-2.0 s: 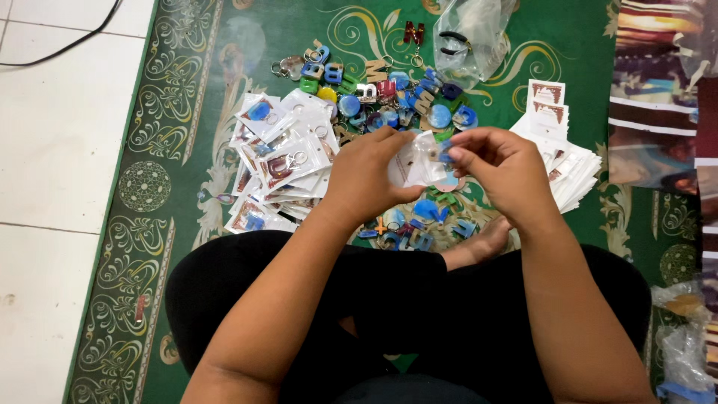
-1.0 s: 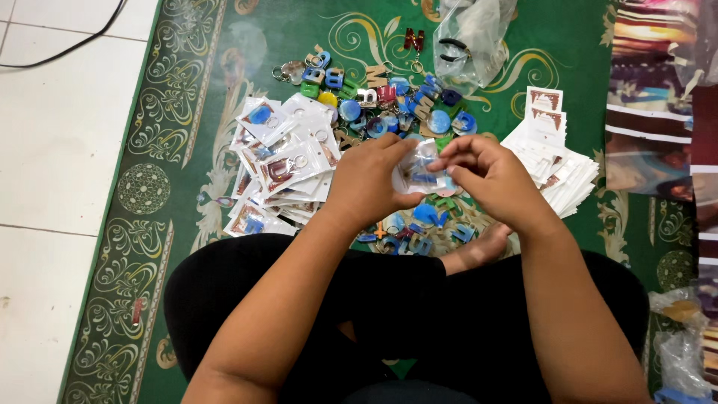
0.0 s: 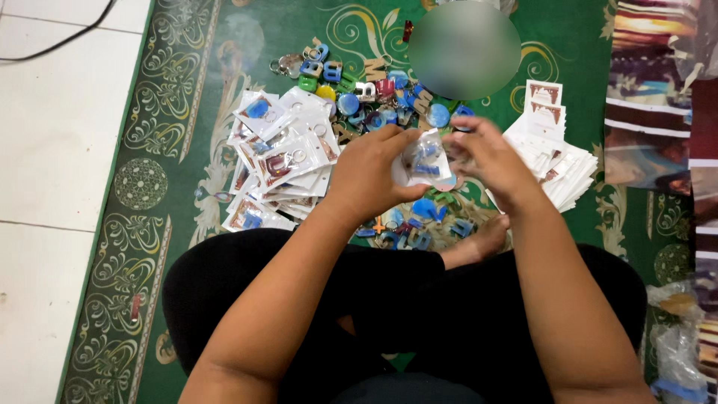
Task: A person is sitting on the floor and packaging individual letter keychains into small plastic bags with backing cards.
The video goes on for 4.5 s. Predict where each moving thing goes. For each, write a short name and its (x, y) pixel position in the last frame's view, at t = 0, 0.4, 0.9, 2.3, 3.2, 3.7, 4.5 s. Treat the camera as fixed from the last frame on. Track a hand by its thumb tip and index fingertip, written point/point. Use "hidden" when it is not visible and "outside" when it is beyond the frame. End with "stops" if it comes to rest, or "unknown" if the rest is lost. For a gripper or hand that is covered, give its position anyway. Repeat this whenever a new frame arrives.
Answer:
clear bag with white printed backing card: (423, 160) (418, 159) (415, 162) (422, 170) (422, 164) (422, 134) (423, 131)
blue letter keychain: (425, 166) (421, 165) (420, 170) (415, 175) (412, 170) (410, 134) (410, 132)
left hand: (422, 190)/(417, 137) (422, 187)/(416, 133) (420, 187)/(415, 135) (424, 192)/(424, 141) (428, 189)/(423, 141) (381, 124)/(383, 114) (398, 126)/(397, 120)
right hand: (456, 137)/(455, 120) (446, 141)/(445, 133) (448, 161)/(448, 135) (436, 173)/(417, 145) (433, 176)/(417, 143) (463, 138)/(454, 114) (464, 144)/(449, 116)

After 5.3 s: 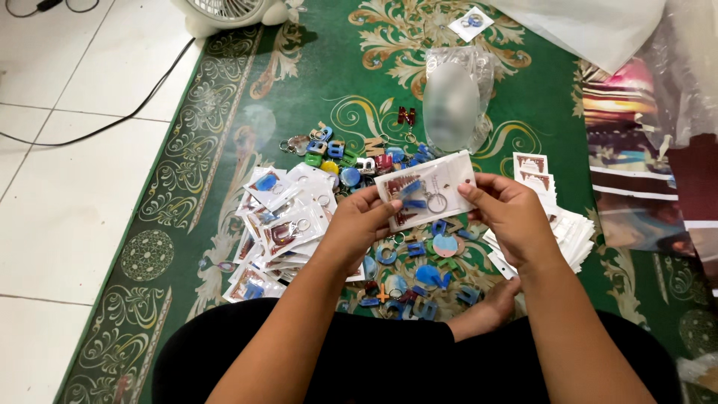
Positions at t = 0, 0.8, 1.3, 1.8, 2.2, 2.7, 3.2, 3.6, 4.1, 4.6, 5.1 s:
clear bag with white printed backing card: (426, 191) (427, 222) (426, 230) (420, 225) (421, 222) (413, 216) (313, 218) (309, 209) (300, 222) (287, 229) (287, 229)
blue letter keychain: (413, 196) (419, 238) (418, 248) (414, 243) (416, 242) (408, 236) hidden hidden hidden (272, 233) (272, 233)
left hand: (400, 202)/(400, 189) (426, 222)/(424, 216) (424, 207)/(423, 204) (411, 194)/(415, 197) (412, 195)/(416, 197) (401, 187)/(409, 189) (300, 187)/(303, 190) (287, 214)/(282, 209) (338, 238)/(299, 204) (354, 230)/(315, 193) (374, 260)/(363, 229)
right hand: (461, 187)/(464, 177) (435, 203)/(435, 196) (421, 212)/(432, 209) (427, 200)/(429, 200) (434, 202)/(448, 209) (432, 185)/(440, 198) (519, 159)/(517, 174) (571, 146)/(564, 162) (653, 145)/(639, 164) (611, 181)/(610, 179) (540, 192)/(561, 205)

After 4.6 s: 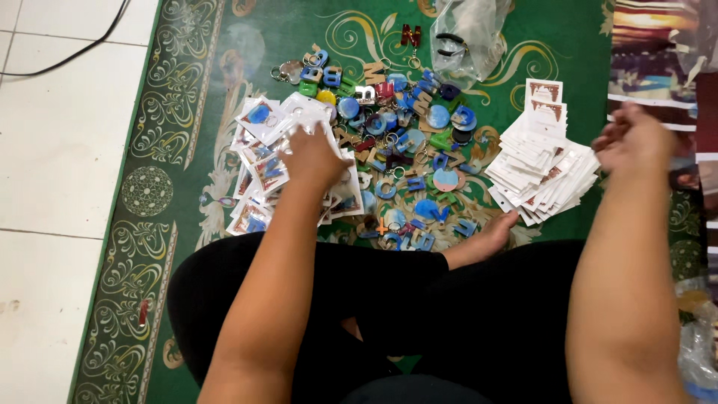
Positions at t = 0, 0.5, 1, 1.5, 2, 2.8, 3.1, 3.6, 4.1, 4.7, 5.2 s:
clear bag with white printed backing card: (542, 125) (541, 124) (554, 115) (547, 112) (420, 162) (415, 155) (401, 139) (401, 152) (412, 156) (417, 162) (393, 140)
left hand: (352, 164)/(310, 124) (373, 194)/(362, 162) (374, 193)/(363, 158) (377, 189)/(366, 160) (429, 176)/(421, 162) (414, 167)/(414, 160) (406, 160)/(399, 167) (414, 165)/(405, 164) (417, 186)/(414, 123) (415, 188)/(425, 139) (399, 173)/(402, 121)
right hand: (629, 108)/(629, 105) (550, 122)/(570, 136) (556, 134)/(579, 138) (571, 126)/(583, 120) (430, 157)/(438, 148) (413, 158)/(420, 144) (410, 160)/(418, 143) (420, 146)/(425, 137) (431, 151)/(426, 142) (415, 183)/(417, 170) (447, 135)/(445, 131)

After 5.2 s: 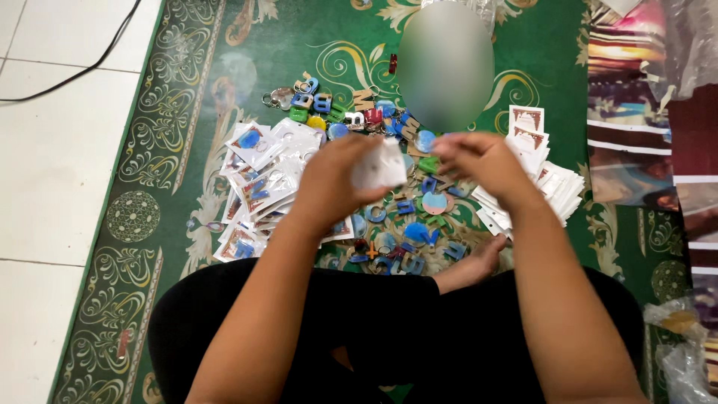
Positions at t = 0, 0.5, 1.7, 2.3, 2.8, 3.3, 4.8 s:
clear bag with white printed backing card: (378, 166) (340, 142) (346, 143) (351, 146) (351, 147) (353, 149) (388, 172)
left hand: (386, 196)/(387, 146) (359, 162)/(334, 114) (360, 167)/(340, 118) (366, 169)/(347, 119) (367, 169)/(346, 122) (368, 170)/(347, 123) (402, 199)/(391, 144)
right hand: (433, 159)/(431, 155) (450, 174)/(447, 168) (461, 179)/(443, 170) (428, 175)/(430, 154) (422, 183)/(425, 169) (427, 164)/(420, 153) (443, 150)/(436, 166)

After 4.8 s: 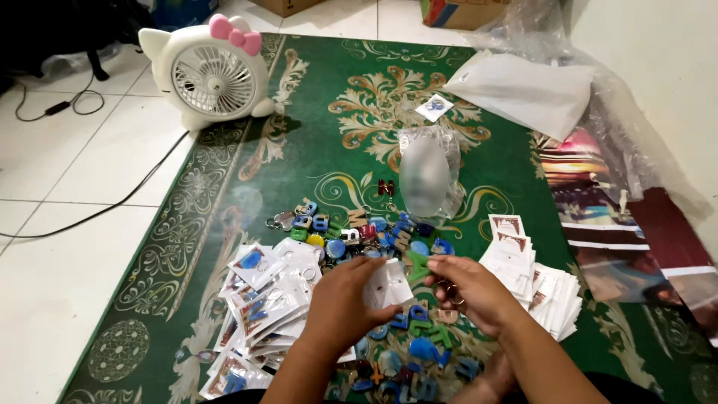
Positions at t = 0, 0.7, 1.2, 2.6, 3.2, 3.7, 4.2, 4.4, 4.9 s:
clear bag with white printed backing card: (385, 285) (392, 292) (389, 285) (396, 291) (395, 293) (397, 293) stops
green letter keychain: (418, 266) (409, 293) (394, 289) (384, 304) stops
left hand: (401, 312)/(386, 258) (405, 323)/(395, 266) (401, 313)/(388, 258) (402, 322)/(396, 268) (401, 320)/(393, 269) (401, 320)/(393, 269) (401, 317)/(395, 265) (400, 320)/(396, 267) (405, 318)/(400, 268)
right hand: (434, 261)/(430, 277) (412, 284)/(408, 288) (412, 289)/(402, 280) (429, 288)/(411, 280) (416, 278)/(418, 281) (419, 273)/(416, 279) (421, 280)/(416, 282) stops

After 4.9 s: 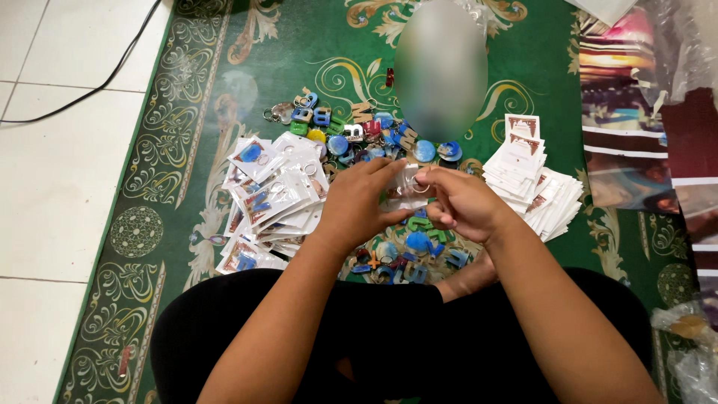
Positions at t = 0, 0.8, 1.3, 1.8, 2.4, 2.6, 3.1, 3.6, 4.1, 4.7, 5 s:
clear bag with white printed backing card: (405, 186) (405, 176) (391, 155) (390, 153) (416, 171) (422, 187) (408, 178) (408, 201) (405, 203) (406, 197) (404, 195)
green letter keychain: (385, 194) (383, 181) (379, 155) (379, 155) (412, 181) (417, 202) (408, 190) (408, 212) (404, 214) (406, 207) (405, 205)
left hand: (406, 212)/(405, 163) (412, 211)/(408, 151) (358, 151)/(365, 138) (368, 151)/(368, 142) (395, 181)/(395, 170) (416, 198)/(413, 188) (387, 156)/(395, 154) (409, 168)/(408, 168) (402, 173)/(400, 174) (391, 160)/(399, 164) (393, 163)/(387, 167)
right hand: (422, 175)/(415, 180) (428, 164)/(417, 174) (444, 155)/(440, 164) (441, 153)/(440, 157) (445, 145)/(440, 136) (431, 161)/(433, 134) (428, 156)/(433, 140) (408, 179)/(411, 154) (410, 180)/(418, 168) (418, 166)/(423, 155) (422, 167)/(431, 157)

